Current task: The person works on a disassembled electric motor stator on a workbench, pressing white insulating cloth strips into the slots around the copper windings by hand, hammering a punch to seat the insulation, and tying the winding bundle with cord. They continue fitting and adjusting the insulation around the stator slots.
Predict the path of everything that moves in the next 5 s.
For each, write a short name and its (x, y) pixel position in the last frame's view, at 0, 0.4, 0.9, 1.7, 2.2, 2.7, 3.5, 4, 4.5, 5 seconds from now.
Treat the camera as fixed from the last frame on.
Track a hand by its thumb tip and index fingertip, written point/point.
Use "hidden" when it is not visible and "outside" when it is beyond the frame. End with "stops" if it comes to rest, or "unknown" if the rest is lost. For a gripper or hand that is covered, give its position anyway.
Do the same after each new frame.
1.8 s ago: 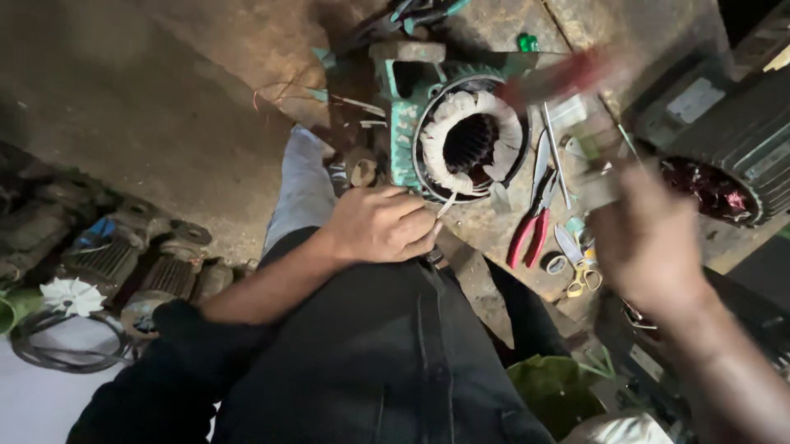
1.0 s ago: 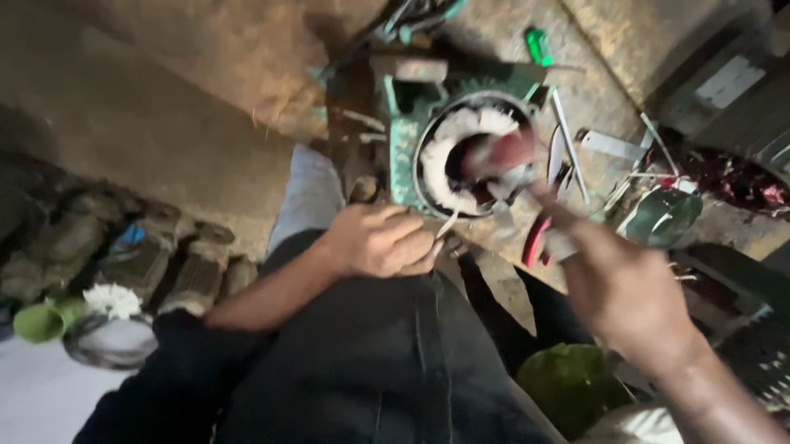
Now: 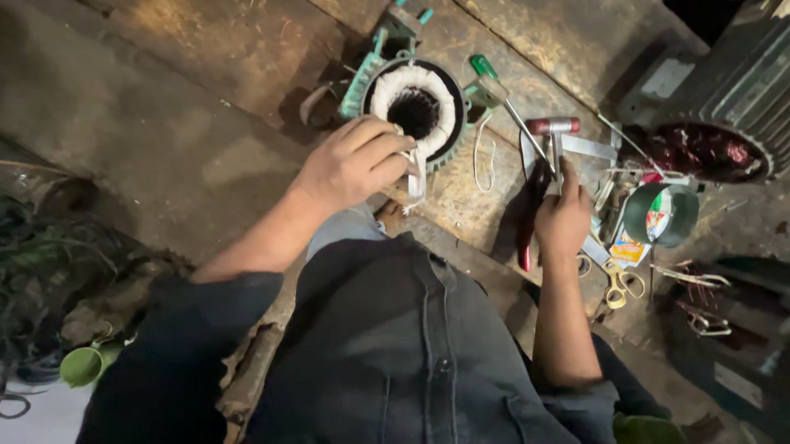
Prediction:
green motor stator with white-wrapped windings: (407, 111) (411, 108) (411, 112) (426, 97) (425, 120) (417, 106) (416, 108) (407, 106) (413, 106) (415, 109)
red-headed mallet with metal handle: (557, 160) (555, 161) (555, 181) stops
white cloth tape strip: (416, 175) (420, 173) (409, 180) (391, 191) (405, 169) (414, 168) (402, 169) (393, 118) (405, 121) (415, 154)
left hand: (409, 171)/(403, 160) (421, 158)/(411, 146) (399, 222)/(393, 205) (409, 155)/(406, 152) (408, 130)/(417, 125) (417, 145)/(438, 143) (415, 143)/(430, 135) (389, 114)/(383, 94) (412, 166)/(412, 149) (400, 169)/(398, 161)
right hand: (556, 185)/(567, 134) (549, 185)/(568, 138) (418, 196)/(432, 180) (391, 229)/(403, 218) (403, 235)/(411, 210) (423, 205)/(442, 177) (422, 186)/(439, 167) (420, 174)/(443, 162) (449, 163)/(463, 156) (424, 200)/(443, 189)

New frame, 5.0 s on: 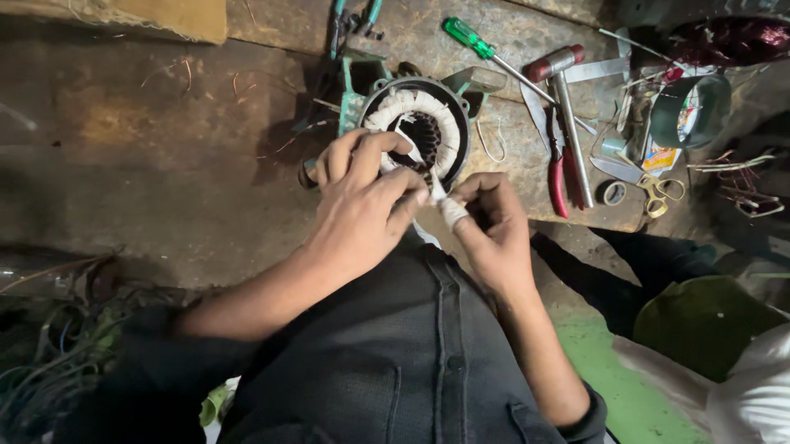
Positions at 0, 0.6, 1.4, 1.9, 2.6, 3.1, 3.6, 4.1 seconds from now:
green motor stator with white-wrapped windings: (410, 130) (408, 123) (405, 133) (402, 131) (398, 130) (395, 126) (392, 140) (392, 144)
white cloth tape strip: (426, 173) (422, 189) (420, 175) (428, 168) (428, 117) (433, 140) (399, 108) (395, 198)
left hand: (419, 200)/(414, 193) (415, 191)/(421, 176) (406, 205)/(416, 191) (418, 202)/(425, 179) (418, 206)/(423, 176) (425, 201)/(425, 187) (410, 223)/(404, 201) (385, 223)/(379, 218)
right hand: (450, 210)/(464, 193) (449, 197)/(444, 182) (432, 228)/(424, 217) (459, 162)/(453, 140) (450, 128)/(444, 109) (449, 71)/(447, 50) (415, 103)/(422, 103) (409, 128)/(399, 129)

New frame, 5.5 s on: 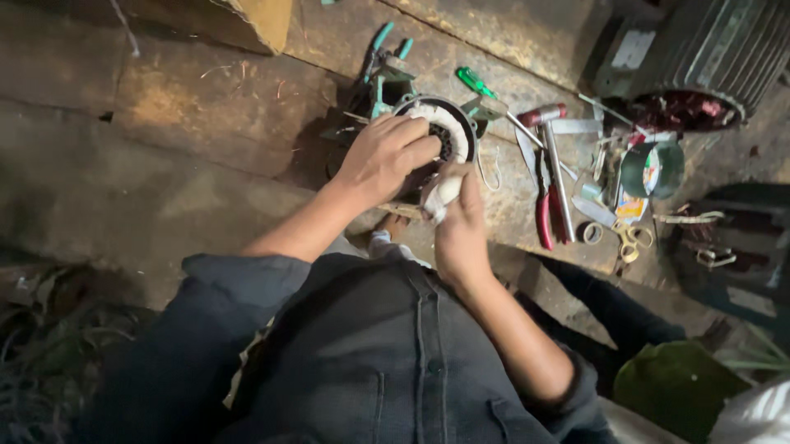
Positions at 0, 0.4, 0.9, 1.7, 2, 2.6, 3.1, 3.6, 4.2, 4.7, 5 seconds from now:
white cloth tape strip: (436, 203) (420, 217) (438, 220) (418, 196) (415, 218) (427, 201) (414, 204) (420, 192) (417, 190) (428, 186) (422, 186)
left hand: (432, 155)/(434, 146) (440, 171)/(429, 162) (427, 223)/(418, 225) (428, 170)/(415, 159) (427, 161)/(429, 161) (403, 174)/(409, 156) (399, 191)/(391, 179) (396, 161)/(376, 162) (406, 187)/(413, 174) (417, 194)/(421, 183) (416, 204)/(416, 189)
right hand: (443, 186)/(437, 177) (436, 204)/(431, 192) (462, 216)/(460, 217) (429, 222)/(424, 205) (434, 231)/(427, 209) (444, 224)/(443, 220) (434, 227)/(426, 215) (464, 230)/(452, 212) (443, 188)/(422, 173) (440, 188)/(434, 167) (459, 203)/(446, 180)

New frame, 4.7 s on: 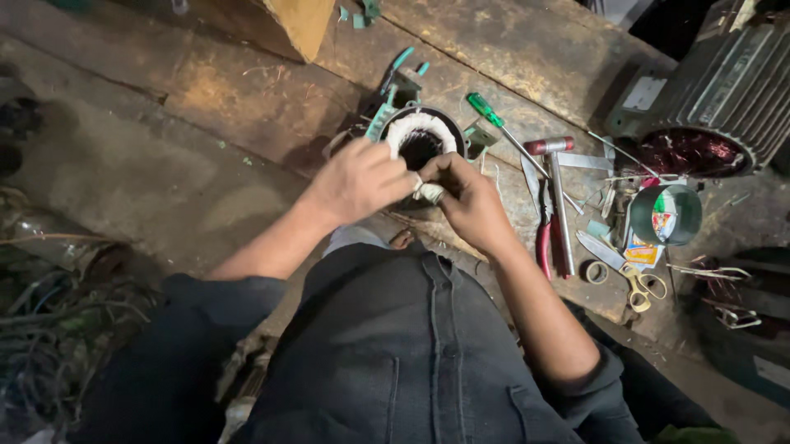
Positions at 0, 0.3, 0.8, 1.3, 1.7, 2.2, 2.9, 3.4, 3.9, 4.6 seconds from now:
brass-handled scissors: (627, 270) (627, 270) (627, 270) (627, 270) (633, 274) (621, 292) (420, 198) (453, 266) (421, 210) (524, 219)
white cloth tape strip: (417, 185) (410, 181) (398, 175) (391, 180) (409, 188) (437, 183) (435, 182) (442, 179) (372, 172) (278, 134)
left hand: (405, 190)/(408, 179) (400, 197)/(402, 183) (383, 176)/(369, 174) (377, 171)/(352, 173) (366, 173)/(352, 175) (397, 193)/(396, 187) (397, 197)/(403, 178) (430, 183)/(421, 169) (395, 162)/(393, 161) (391, 159)/(375, 123)
right hand: (431, 191)/(426, 169) (442, 203)/(431, 178) (436, 220)/(415, 192) (424, 211)/(428, 189) (650, 294)/(679, 264) (616, 306)/(609, 300) (451, 235)/(407, 250) (504, 299)/(453, 321) (446, 216)/(421, 247) (526, 246)/(542, 221)

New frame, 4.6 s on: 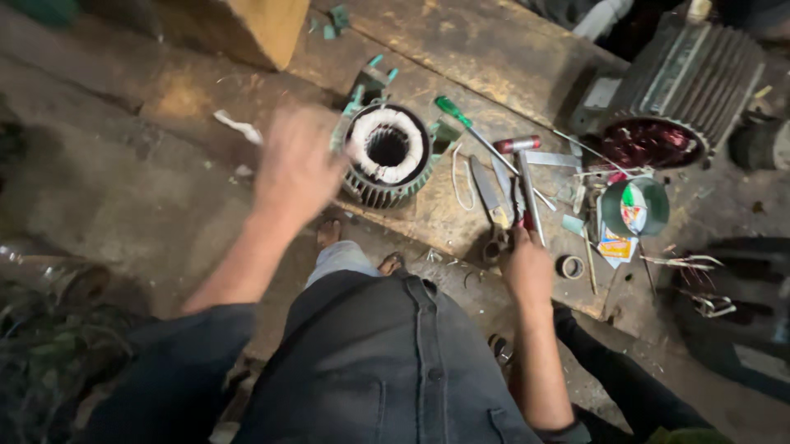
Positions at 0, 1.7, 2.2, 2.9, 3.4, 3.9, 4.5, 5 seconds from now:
right hand: (499, 241)/(513, 216) (527, 363)/(518, 334) (415, 323)/(421, 322) (428, 306)/(421, 295) (416, 320)/(407, 297) (404, 309)/(402, 280) (404, 307)/(415, 285) (408, 317)/(416, 299)

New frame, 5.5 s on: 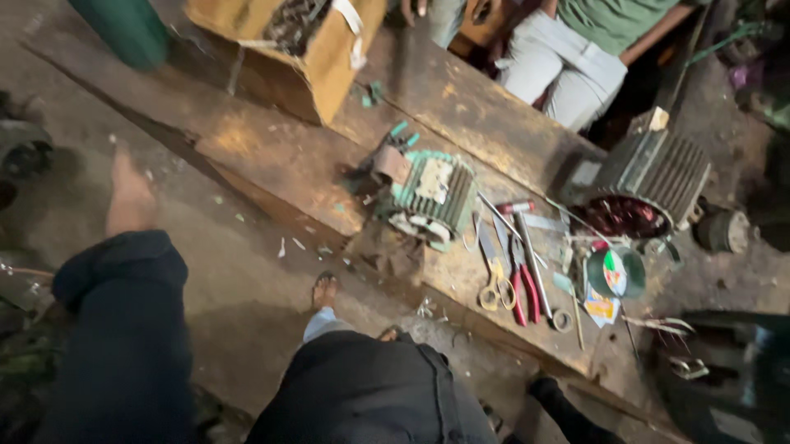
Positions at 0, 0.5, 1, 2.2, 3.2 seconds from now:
long flat metal blade with teal end: hidden (375, 119) (352, 136) hidden (369, 155)
left hand: (100, 82)/(140, 91) (242, 158)/(217, 142) (317, 156)/(304, 126) (301, 294)/(303, 287) (347, 330)/(344, 322)
right hand: (445, 381)/(448, 358) (460, 356)/(462, 333) (445, 363)/(450, 349) (452, 365)/(456, 348) (444, 378)/(446, 349)

